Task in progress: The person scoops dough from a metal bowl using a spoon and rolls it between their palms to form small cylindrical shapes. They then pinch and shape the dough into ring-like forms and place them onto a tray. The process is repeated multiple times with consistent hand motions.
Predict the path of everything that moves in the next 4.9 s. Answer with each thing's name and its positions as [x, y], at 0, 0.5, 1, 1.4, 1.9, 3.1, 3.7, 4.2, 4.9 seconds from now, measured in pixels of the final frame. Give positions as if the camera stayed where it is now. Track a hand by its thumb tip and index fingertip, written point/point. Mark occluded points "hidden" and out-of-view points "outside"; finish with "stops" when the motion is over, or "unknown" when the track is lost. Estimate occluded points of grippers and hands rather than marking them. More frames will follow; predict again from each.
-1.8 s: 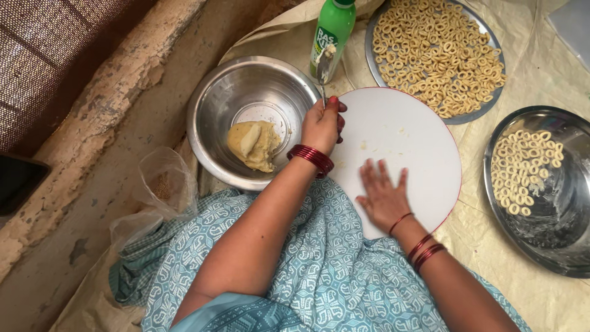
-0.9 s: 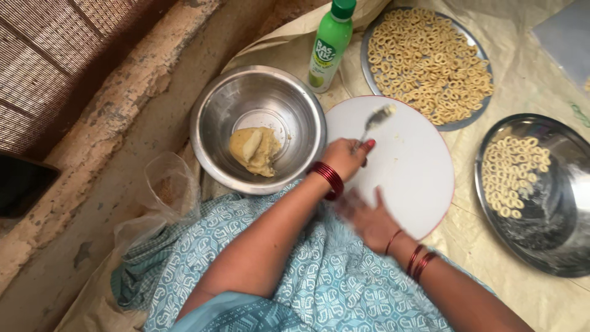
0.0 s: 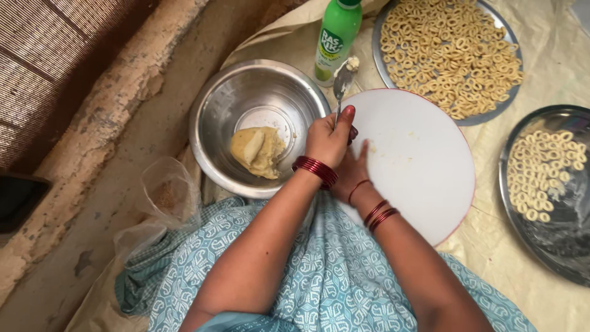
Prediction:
metal spoon: [340, 92] [352, 105] [351, 108] [335, 92] [340, 92] [344, 102] [350, 98] [350, 103] [383, 161]
left hand: [351, 108]/[350, 133] [360, 120]/[355, 143] [359, 121]/[353, 144] [347, 107]/[345, 135] [350, 111]/[347, 138] [353, 118]/[347, 143] [358, 117]/[350, 144] [356, 121]/[349, 145] [378, 173]/[363, 180]
right hand: [319, 177]/[325, 146] [394, 182]/[413, 156] [398, 200]/[403, 170] [334, 209]/[330, 178] [367, 112]/[384, 90] [404, 203]/[409, 171] [412, 174]/[437, 147] [438, 167]/[472, 155] [516, 177]/[466, 181]

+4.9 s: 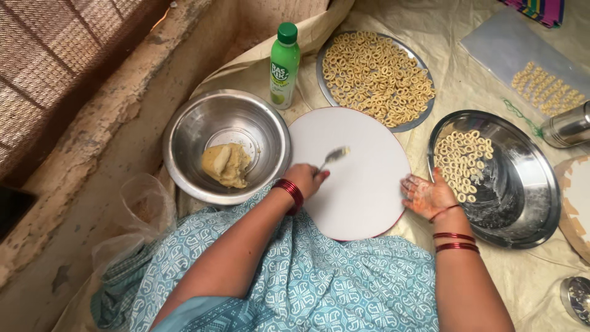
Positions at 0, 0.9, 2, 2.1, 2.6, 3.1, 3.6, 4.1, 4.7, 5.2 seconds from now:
metal spoon: [328, 160] [342, 253] [266, 153] stops
left hand: [328, 172]/[319, 181] [329, 260]/[325, 254] [283, 158]/[287, 157] [301, 167]/[304, 167] [328, 252]/[320, 246] [316, 248]/[317, 240] [318, 233]/[316, 223] [319, 233]/[319, 226] [349, 199]/[345, 161] [340, 203]/[367, 174]
right hand: [439, 165]/[406, 176] [402, 202]/[419, 186] [379, 220]/[359, 203] [385, 220]/[365, 202] [355, 231]/[343, 208] [370, 202]/[380, 173] [387, 188]/[401, 168] [398, 179]/[409, 190] [399, 160]/[353, 147] [396, 162]/[352, 151]

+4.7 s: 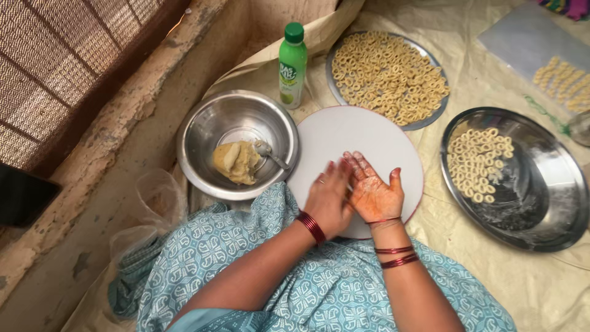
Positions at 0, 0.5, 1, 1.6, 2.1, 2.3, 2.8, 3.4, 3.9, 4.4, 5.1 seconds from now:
left hand: [350, 202]/[346, 163] [342, 206]/[368, 177] [345, 220]/[364, 180] [350, 193]/[325, 167] [357, 181]/[359, 179] [350, 175]/[354, 178] [353, 176]/[357, 177] [344, 169]/[343, 172] [336, 166]/[339, 174] [344, 171]/[348, 172] [334, 165]/[337, 174]
right hand: [402, 162]/[354, 150] [399, 165]/[354, 154] [399, 169]/[354, 158] [405, 168]/[364, 151] [398, 161]/[360, 139] [385, 161]/[353, 143] [393, 162]/[350, 145] [383, 164]/[342, 146] [376, 167]/[340, 151] [387, 167]/[352, 150] [376, 172]/[339, 159]

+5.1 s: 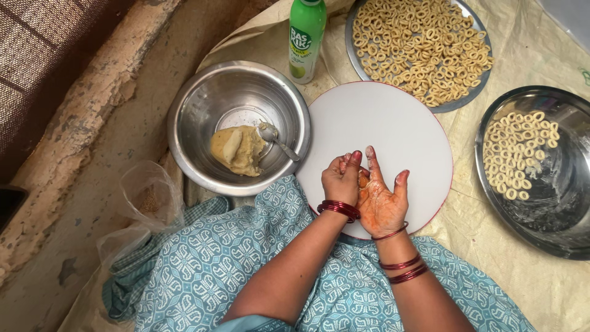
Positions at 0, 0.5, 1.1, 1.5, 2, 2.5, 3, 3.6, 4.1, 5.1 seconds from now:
left hand: [358, 155]/[360, 164] [379, 174]/[366, 149] [352, 151]/[360, 161] [363, 155]/[370, 153] [369, 163]/[371, 155] [368, 160]/[371, 155] [362, 151]/[373, 156] [360, 159]/[372, 156] stops
right hand: [410, 170]/[365, 149] [419, 170]/[364, 157] [401, 171]/[352, 166] [415, 170]/[363, 155] [407, 165]/[365, 160] [408, 169]/[368, 154] [401, 173]/[367, 155] [401, 173]/[365, 156] stops

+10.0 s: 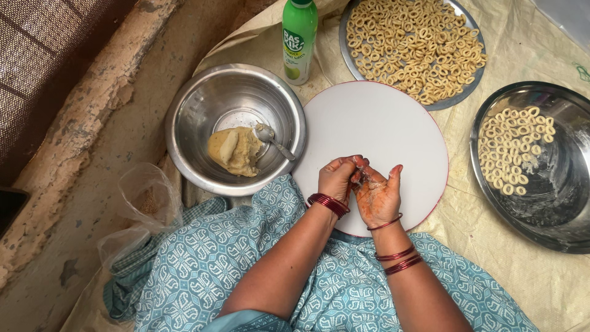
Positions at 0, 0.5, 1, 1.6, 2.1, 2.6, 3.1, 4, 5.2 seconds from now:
left hand: [356, 161]/[361, 160] [355, 162]/[358, 158] [356, 160]/[359, 155] [397, 190]/[399, 164] [383, 198]/[394, 161] [392, 197]/[399, 179] [401, 188]/[391, 179] [399, 189]/[387, 173] [400, 199]/[399, 190]
right hand: [403, 167]/[359, 164] [399, 168]/[355, 160] [402, 164]/[354, 155] [448, 157]/[399, 133] [441, 153]/[387, 137] [451, 155]/[396, 137] [444, 154]/[383, 134] [445, 157]/[379, 143] [448, 160]/[382, 144]

